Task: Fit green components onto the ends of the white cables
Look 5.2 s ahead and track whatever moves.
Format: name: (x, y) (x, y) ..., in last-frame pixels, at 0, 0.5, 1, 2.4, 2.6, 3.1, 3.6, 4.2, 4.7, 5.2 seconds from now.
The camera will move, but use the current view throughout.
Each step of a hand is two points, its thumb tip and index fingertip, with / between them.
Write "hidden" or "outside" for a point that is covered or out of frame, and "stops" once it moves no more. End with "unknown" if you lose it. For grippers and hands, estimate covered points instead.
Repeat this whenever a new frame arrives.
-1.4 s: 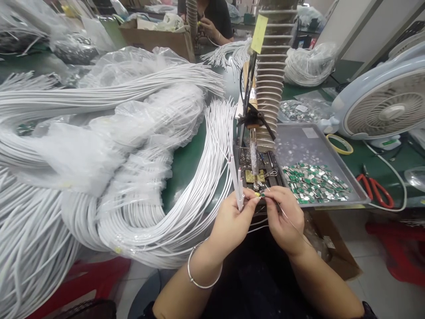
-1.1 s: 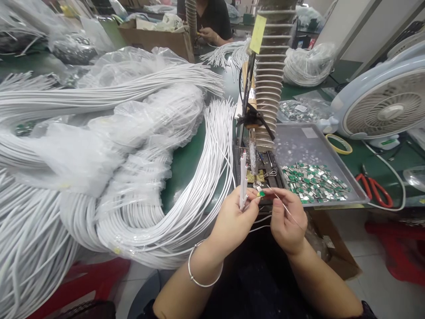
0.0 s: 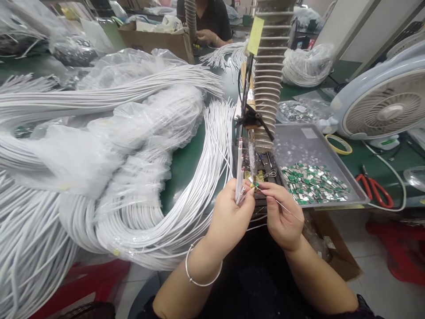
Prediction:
bunch of white cables: (239, 182) (238, 183) (238, 184) (233, 196) (226, 197) (231, 199) (237, 204) (235, 203) stops
thin solder wire: (280, 204) (280, 205) (280, 207) (286, 218) (292, 225) (280, 231) (287, 228) (328, 204) (325, 192) (319, 203)
small green circuit board connector: (256, 184) (254, 184) (253, 185) (261, 205) (265, 211) hidden hidden hidden hidden hidden
small green circuit board connector: hidden hidden hidden hidden hidden hidden hidden hidden (297, 180) (281, 187)
left hand: (251, 191)/(250, 193) (250, 191)/(251, 193) (251, 193)/(250, 196) (254, 205)/(258, 213) (243, 200)/(250, 204) (247, 195)/(249, 204) (255, 207)/(259, 217) (255, 207)/(253, 211) (257, 205)/(252, 208) (256, 200)/(254, 207)
right hand: (268, 199)/(260, 194) (268, 199)/(259, 195) (267, 199)/(258, 196) (272, 210)/(262, 206) (276, 216)/(267, 212) (254, 219)/(248, 215) (263, 218)/(260, 225) (307, 184)/(297, 180) (300, 181)/(295, 182) (296, 188)/(292, 187)

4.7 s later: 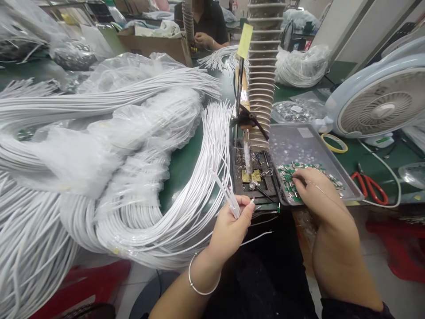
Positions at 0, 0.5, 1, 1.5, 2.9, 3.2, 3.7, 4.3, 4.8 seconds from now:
bunch of white cables: (232, 201) (232, 198) (230, 198) (231, 198) (228, 186) (227, 186) (227, 186) (228, 188) (231, 190)
thin solder wire: (321, 190) (313, 200) (282, 206) (279, 209) (276, 209) (275, 209) (275, 209) (279, 207) (276, 212)
small green circuit board connector: (293, 178) (277, 185) (256, 194) (255, 197) (254, 185) (253, 185) (253, 185) (255, 189) (254, 193)
left hand: (253, 203)/(249, 206) (252, 198)/(250, 205) (250, 199)/(251, 206) (250, 200)/(249, 206) (250, 188)/(245, 193) (250, 188)/(245, 194) (250, 188)/(245, 194) (249, 193)/(247, 199) (252, 198)/(252, 202)
right hand: (296, 179)/(291, 180) (291, 185)/(287, 185) (261, 201)/(259, 197) (262, 202)/(257, 197) (262, 199)/(254, 191) (262, 198)/(254, 191) (261, 198)/(253, 190) (267, 198)/(257, 190) (264, 200)/(254, 192)

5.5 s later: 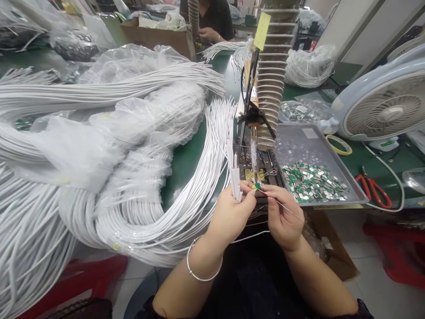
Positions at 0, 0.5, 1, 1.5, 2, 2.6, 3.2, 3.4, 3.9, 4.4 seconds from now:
bunch of white cables: (236, 183) (234, 179) (233, 179) (233, 184) (234, 181) (233, 178) (235, 187) (239, 196) (232, 202) (234, 197)
thin solder wire: (282, 205) (281, 201) (281, 202) (280, 206) (280, 204) (280, 202) (281, 209) (294, 212) (311, 213) (313, 180)
small green circuit board connector: (258, 186) (256, 182) (255, 182) (255, 186) (255, 183) (255, 181) (256, 190) (256, 197) hidden hidden
left hand: (254, 192)/(252, 197) (252, 188)/(251, 194) (253, 186)/(251, 191) (253, 193)/(251, 198) (252, 189)/(252, 195) (254, 186)/(252, 192) (254, 194)/(251, 202) (252, 202)/(252, 210) (246, 205)/(249, 210) (243, 202)/(248, 203)
right hand: (269, 199)/(263, 196) (267, 196)/(261, 192) (267, 195)/(260, 191) (267, 199)/(259, 196) (267, 196)/(258, 193) (266, 194)/(259, 190) (268, 204)/(260, 199) (280, 205)/(272, 206) (301, 202)/(289, 194) (291, 176)/(287, 173)

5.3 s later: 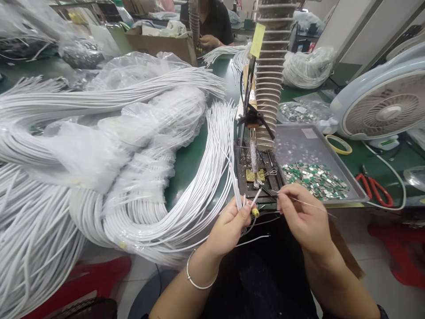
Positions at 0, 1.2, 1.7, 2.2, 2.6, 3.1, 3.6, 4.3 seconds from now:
bunch of white cables: (238, 196) (239, 193) (240, 194) (238, 193) (238, 190) (239, 187) stops
thin solder wire: (302, 202) (290, 205) (287, 205) (284, 206) (285, 214) (282, 210) (280, 207) (281, 207)
small green circuit board connector: (274, 193) (262, 199) (260, 197) (259, 197) (257, 193) (259, 187) (259, 183) (259, 183)
left hand: (253, 203)/(252, 209) (255, 198)/(256, 201) (258, 200)/(253, 204) (255, 200)/(252, 206) (253, 197)/(251, 202) (253, 192)/(253, 194) (253, 189)/(253, 190) (253, 188)/(252, 192)
right hand: (281, 196)/(278, 200) (268, 199)/(265, 198) (265, 199)/(263, 200) (264, 202)/(261, 200) (274, 209)/(272, 198) (271, 203)/(263, 197) (269, 197)/(261, 191) (268, 198)/(262, 191)

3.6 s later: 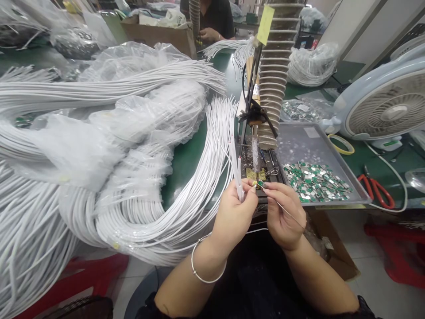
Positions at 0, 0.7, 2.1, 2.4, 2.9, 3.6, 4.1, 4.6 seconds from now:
bunch of white cables: (238, 183) (238, 183) (243, 184) (243, 182) (244, 179) (244, 178) (243, 187) (246, 195)
thin solder wire: (283, 209) (284, 209) (283, 207) (282, 206) (281, 203) (281, 203) (282, 209) (291, 211)
small green circuit board connector: (260, 183) (260, 183) (256, 188) (256, 184) (255, 180) (255, 179) (256, 187) (260, 198)
left hand: (254, 189)/(254, 190) (254, 188)/(253, 193) (255, 195)/(254, 200) (253, 193)/(253, 196) (252, 189)/(253, 191) (252, 188)/(253, 192) (252, 195)/(254, 199) (256, 204)/(257, 207)
right hand: (270, 198)/(263, 192) (270, 199)/(264, 192) (271, 201)/(264, 194) (268, 198)/(260, 194) (266, 194)/(259, 190) (267, 194)/(260, 189) (268, 202)/(259, 196) (276, 203)/(266, 202)

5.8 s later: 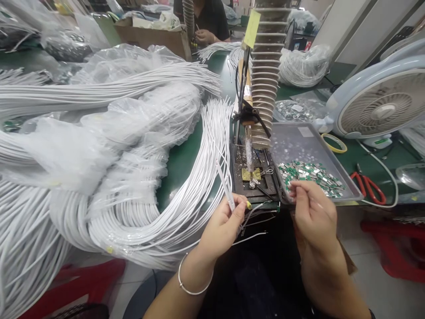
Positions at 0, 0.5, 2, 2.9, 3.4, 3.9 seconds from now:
bunch of white cables: (229, 197) (234, 193) (234, 195) (235, 190) (234, 187) (233, 184)
thin solder wire: (317, 206) (314, 182) (283, 205) (281, 214) (279, 211) (277, 207)
small green circuit board connector: hidden (284, 173) (255, 195) (255, 189) (255, 186) (254, 183)
left hand: (244, 202)/(245, 207) (245, 203)/(246, 201) (250, 199)/(249, 205) (251, 194)/(248, 200) (250, 192)/(247, 197) (250, 188)/(247, 193)
right hand: (299, 191)/(289, 186) (288, 174)/(283, 174) (261, 199)/(257, 200) (268, 204)/(259, 199) (265, 202)/(257, 195) (264, 197)/(256, 190)

